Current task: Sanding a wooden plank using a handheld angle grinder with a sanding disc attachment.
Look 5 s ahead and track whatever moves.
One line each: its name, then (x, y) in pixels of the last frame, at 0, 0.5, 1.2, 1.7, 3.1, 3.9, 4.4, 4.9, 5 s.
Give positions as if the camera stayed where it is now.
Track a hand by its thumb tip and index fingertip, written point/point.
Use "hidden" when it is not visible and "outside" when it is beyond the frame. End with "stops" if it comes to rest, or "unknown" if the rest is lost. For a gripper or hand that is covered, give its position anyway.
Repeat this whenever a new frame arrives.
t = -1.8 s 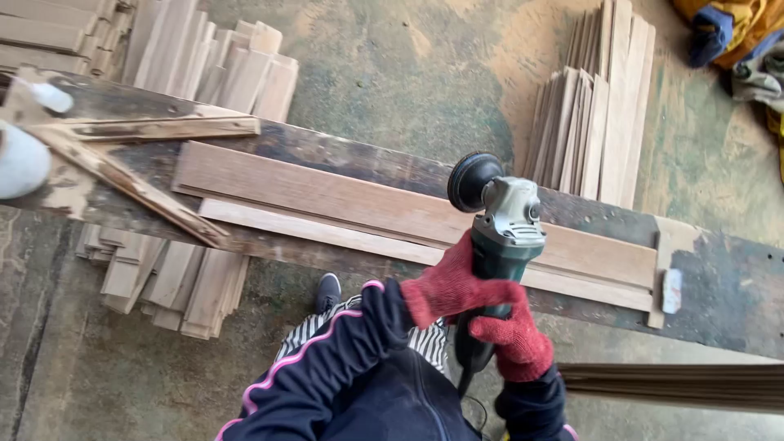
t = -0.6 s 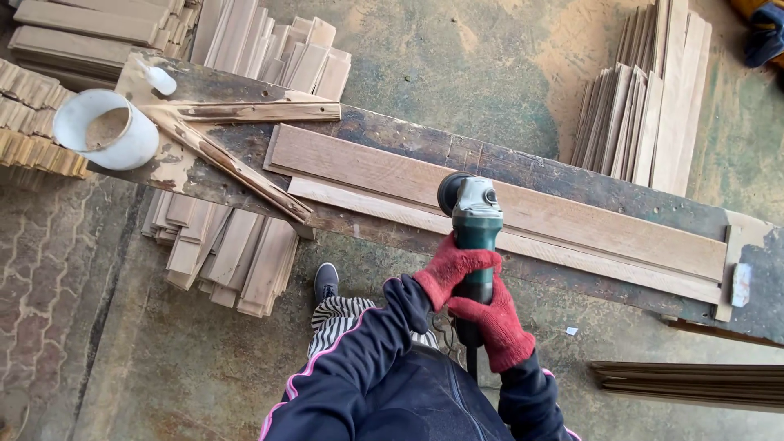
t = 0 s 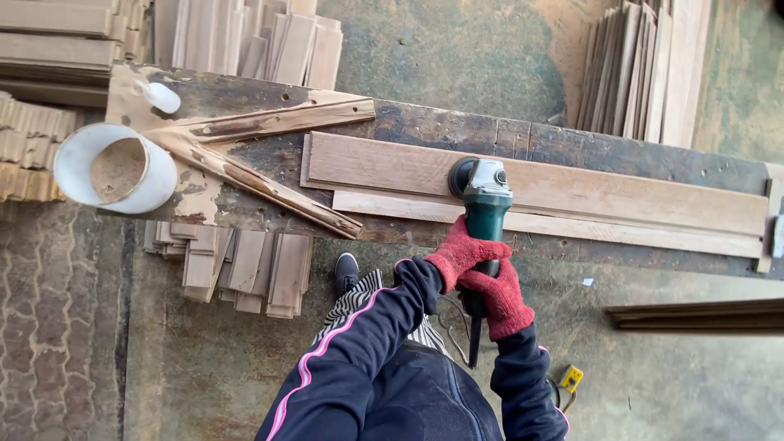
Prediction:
green angle grinder with sanding disc: (484, 220) (430, 209) (387, 198) (567, 215) (402, 200) (476, 227) (483, 222) (541, 229) (528, 224)
left hand: (506, 251)/(486, 226) (454, 234)/(436, 214) (420, 208)/(398, 200) (591, 244)/(563, 220) (429, 213)/(410, 203) (498, 250)/(479, 232) (506, 247)/(487, 227) (558, 259)/(539, 235) (549, 254)/(527, 233)
right hand: (460, 276)/(478, 264) (409, 268)/(427, 247) (381, 257)/(397, 224) (552, 271)/(566, 261) (383, 259)/(401, 227) (459, 284)/(476, 263) (461, 281)/(478, 261) (502, 279)/(521, 269) (495, 279)/(512, 268)

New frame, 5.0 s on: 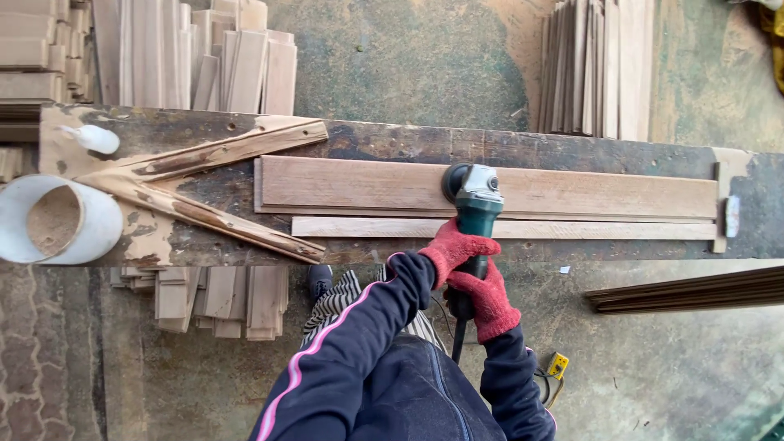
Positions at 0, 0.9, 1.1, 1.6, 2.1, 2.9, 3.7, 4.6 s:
green angle grinder with sanding disc: (474, 220) (448, 225) (402, 219) (459, 216) (532, 207) (364, 217) (396, 203) (476, 205)
left hand: (496, 248)/(478, 228) (475, 251)/(456, 230) (428, 241)/(413, 223) (480, 234)/(465, 219) (557, 232)/(532, 212) (389, 236)/(379, 221) (423, 222)/(411, 210) (501, 234)/(484, 216)
right hand: (444, 280)/(462, 266) (424, 283)/(442, 268) (382, 288)/(401, 264) (448, 275)/(461, 257) (500, 263)/(515, 249) (354, 286)/(371, 264) (384, 267)/(399, 252) (450, 272)/(465, 254)

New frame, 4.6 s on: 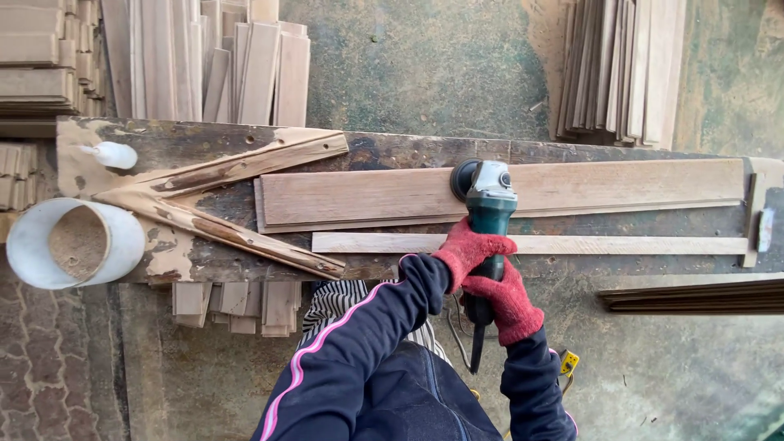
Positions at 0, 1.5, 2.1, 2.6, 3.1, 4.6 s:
green angle grinder with sanding disc: (488, 218) (307, 227) (351, 227) (320, 249) (290, 270) (250, 275)
wide grooved wooden plank: (521, 191) (521, 191) (521, 191) (461, 186) (483, 207) (475, 210)
left hand: (512, 249)/(493, 227) (340, 234)/(332, 226) (384, 245)/(370, 221) unknown
right hand: (459, 287)/(475, 269) (304, 308)/(323, 276) (354, 299)/(363, 265) (455, 184)/(489, 151) (457, 202)/(493, 171) (421, 229)/(459, 174)

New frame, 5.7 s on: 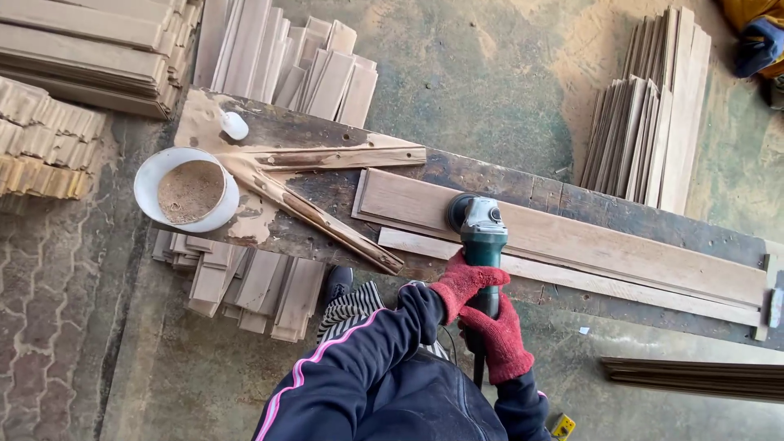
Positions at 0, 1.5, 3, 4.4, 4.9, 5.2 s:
green angle grinder with sanding disc: (481, 251) (406, 235) (496, 236) (399, 222) (462, 241) (452, 241)
left hand: (501, 279)/(492, 258) (439, 256)/(423, 243) (517, 262)/(498, 244) (425, 240)/(407, 228) (480, 269)/(466, 249) (469, 263)/(455, 246)
right hand: (466, 314)/(475, 300) (393, 299)/(416, 282) (478, 294)/(495, 288) (386, 282)/(406, 271) (437, 299)/(455, 295) (427, 297)/(445, 291)

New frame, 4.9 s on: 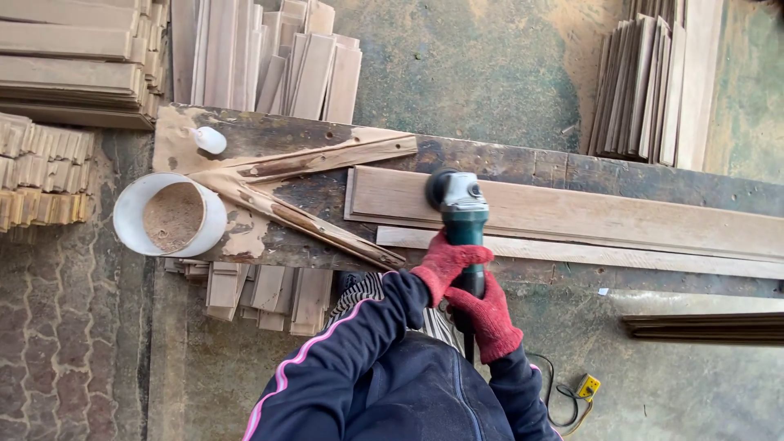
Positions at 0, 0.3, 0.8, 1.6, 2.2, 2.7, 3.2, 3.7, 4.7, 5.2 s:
green angle grinder with sanding disc: (463, 228) (453, 229) (411, 224) (588, 251) (532, 243) (417, 227) (396, 227) (528, 237) (498, 250) (462, 254)
left hand: (485, 254)/(468, 234) (473, 248)/(457, 232) (440, 237)/(419, 228) (603, 278)/(579, 255) (550, 269)/(529, 247) (445, 246)/(430, 231) (430, 240)/(407, 231) (548, 265)/(528, 242) (520, 273)/(499, 254) (489, 273)/(462, 256)
right hand: (444, 291)/(463, 284) (433, 290)/(451, 281) (403, 293)/(422, 269) (559, 296)/(570, 297) (511, 297)/(523, 296) (406, 292)/(425, 278) (387, 300)/(408, 276) (510, 296)/(523, 289) (482, 315)/(495, 303) (455, 326)/(471, 305)

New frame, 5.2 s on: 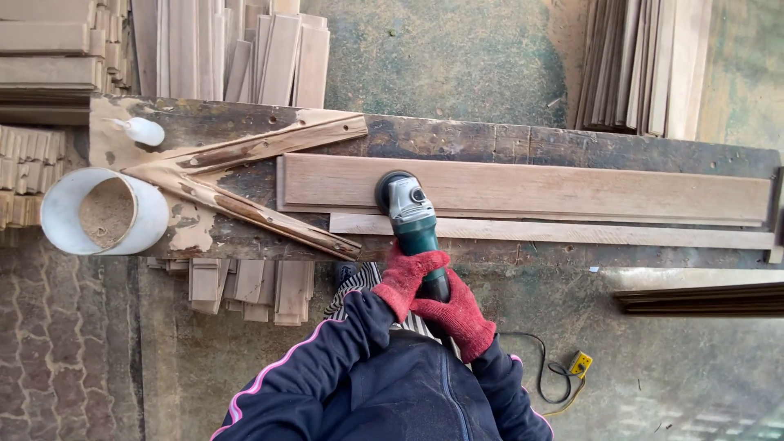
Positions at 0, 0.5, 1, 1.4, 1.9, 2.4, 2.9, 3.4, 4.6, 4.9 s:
green angle grinder with sanding disc: (416, 235) (425, 235) (472, 232) (483, 236) (500, 241) (402, 238) (525, 227) (483, 216) (442, 208) (537, 219)
left hand: (446, 253)/(423, 237) (452, 255)/(433, 238) (495, 258)/(475, 235) (501, 266)/(489, 245) (519, 269)/(499, 247) (439, 255)/(416, 242) (546, 253)/(523, 229) (509, 240)/(486, 220) (467, 228)/(448, 211) (562, 248)/(535, 225)
right hand: (403, 310)/(424, 287) (410, 306)/(428, 285) (451, 295)/(466, 286) (463, 302)/(468, 289) (466, 300)/(482, 292) (396, 312)/(413, 286) (497, 286)/(512, 279) (464, 282)/(479, 273) (429, 280)/(445, 263) (511, 283)/(523, 275)

